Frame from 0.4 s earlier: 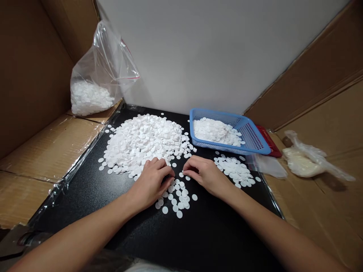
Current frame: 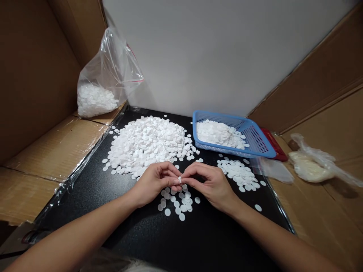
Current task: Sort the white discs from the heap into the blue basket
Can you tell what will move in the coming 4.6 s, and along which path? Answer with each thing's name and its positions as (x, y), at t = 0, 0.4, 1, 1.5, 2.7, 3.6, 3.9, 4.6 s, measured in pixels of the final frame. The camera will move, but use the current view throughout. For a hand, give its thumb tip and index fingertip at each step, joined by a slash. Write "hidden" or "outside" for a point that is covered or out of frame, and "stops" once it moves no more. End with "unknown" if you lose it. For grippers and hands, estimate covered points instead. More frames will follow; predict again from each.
left hand: (185, 180)/(181, 178) (185, 177)/(179, 173) (167, 180)/(171, 185) (151, 194)/(154, 188) (149, 185)/(150, 187) (138, 200)/(137, 199) (138, 198)/(138, 201) (131, 199)/(135, 204)
right hand: (182, 177)/(183, 181) (185, 177)/(187, 181) (189, 169)/(179, 169) (178, 180)/(173, 182) (180, 182)/(177, 188) (163, 189)/(164, 192) (147, 191)/(147, 192) (162, 185)/(163, 191)

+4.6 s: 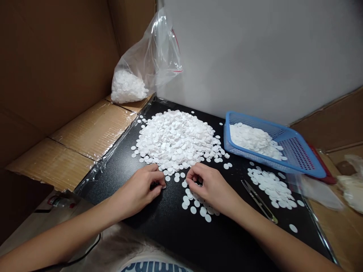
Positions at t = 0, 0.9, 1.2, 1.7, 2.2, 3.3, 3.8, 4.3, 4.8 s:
left hand: (158, 185)/(163, 191) (158, 187)/(159, 188) (158, 184)/(155, 189) (156, 173)/(159, 177) (167, 186)/(172, 190) (171, 174)/(177, 178) (174, 181)/(176, 182) (164, 185)/(166, 192) (167, 195)/(175, 194)
right hand: (189, 177)/(191, 184) (177, 185)/(175, 188) (182, 190)/(183, 194) (180, 183)/(174, 182) (202, 185)/(190, 180) (190, 175)/(190, 180) (188, 176)/(188, 179) (182, 184)/(179, 186) (195, 187)/(197, 193)

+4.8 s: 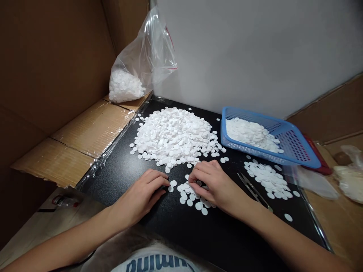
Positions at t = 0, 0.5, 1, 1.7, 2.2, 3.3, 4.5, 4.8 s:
white disc: (171, 189) (183, 185) (198, 169) (194, 173) (198, 173) hidden hidden hidden
left hand: (164, 188)/(172, 187) (185, 180)/(183, 183) (202, 162)/(196, 166) (197, 165)/(194, 161) (195, 176)/(196, 157) (165, 185)/(173, 181) (177, 163)/(182, 162) (181, 161)/(181, 160)
right hand: (191, 181)/(193, 186) (198, 180)/(192, 180) (198, 170)/(196, 166) (201, 170)/(197, 166) (203, 169)/(200, 173) (240, 190)/(235, 179) (193, 161)/(186, 154) (202, 173)/(198, 164)

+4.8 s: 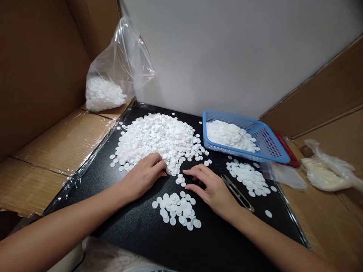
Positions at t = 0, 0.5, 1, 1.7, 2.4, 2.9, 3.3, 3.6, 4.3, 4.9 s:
left hand: (165, 172)/(166, 171) (170, 174)/(170, 179) (170, 177)/(169, 183) (172, 182)/(173, 183) (171, 179)/(173, 185) (169, 182)/(170, 181) (174, 182)/(174, 180) (176, 178)/(177, 180) (173, 180)/(173, 183) (166, 173)/(169, 173)
right hand: (187, 182)/(182, 174) (186, 177)/(186, 182) (190, 175)/(184, 174) (194, 179)/(192, 180) (195, 177)/(194, 179) (180, 179)/(180, 179) (187, 176)/(187, 179) (185, 174)/(184, 178) (188, 172)/(189, 175) (189, 184)/(188, 187)

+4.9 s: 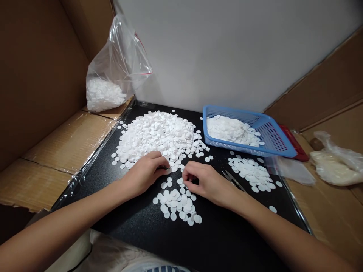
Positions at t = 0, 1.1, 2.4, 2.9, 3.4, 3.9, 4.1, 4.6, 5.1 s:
left hand: (166, 170)/(169, 170) (161, 170)/(169, 170) (175, 171)/(175, 166) (166, 182)/(173, 177) (164, 176)/(166, 178) (161, 172)/(165, 179) (153, 166)/(162, 170) (160, 176)/(167, 182) (167, 168)/(169, 168)
right hand: (188, 181)/(187, 184) (183, 173)/(184, 175) (175, 169)/(175, 175) (180, 182)/(189, 188) (180, 176)/(178, 179) (181, 174)/(181, 179) (181, 171)/(176, 175) (179, 165)/(177, 164) (180, 170)/(184, 176)

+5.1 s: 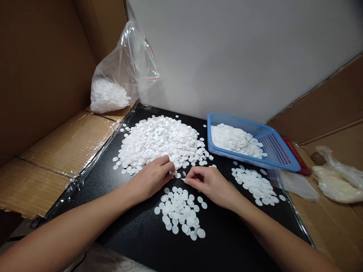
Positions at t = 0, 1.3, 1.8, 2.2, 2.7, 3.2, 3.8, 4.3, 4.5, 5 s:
left hand: (170, 174)/(172, 176) (164, 181)/(169, 187) (174, 181)/(172, 181) (166, 183)/(170, 186) (168, 177)/(173, 180) (164, 175)/(166, 181) (171, 177)/(172, 182) (182, 190)/(177, 189) (181, 188)/(176, 187) (179, 186)/(175, 186)
right hand: (184, 178)/(188, 185) (188, 179)/(189, 181) (176, 184)/(178, 186) (184, 184)/(184, 190) (182, 176)/(184, 182) (179, 177)/(181, 181) (171, 189)/(173, 193) (184, 183)/(182, 186) stops

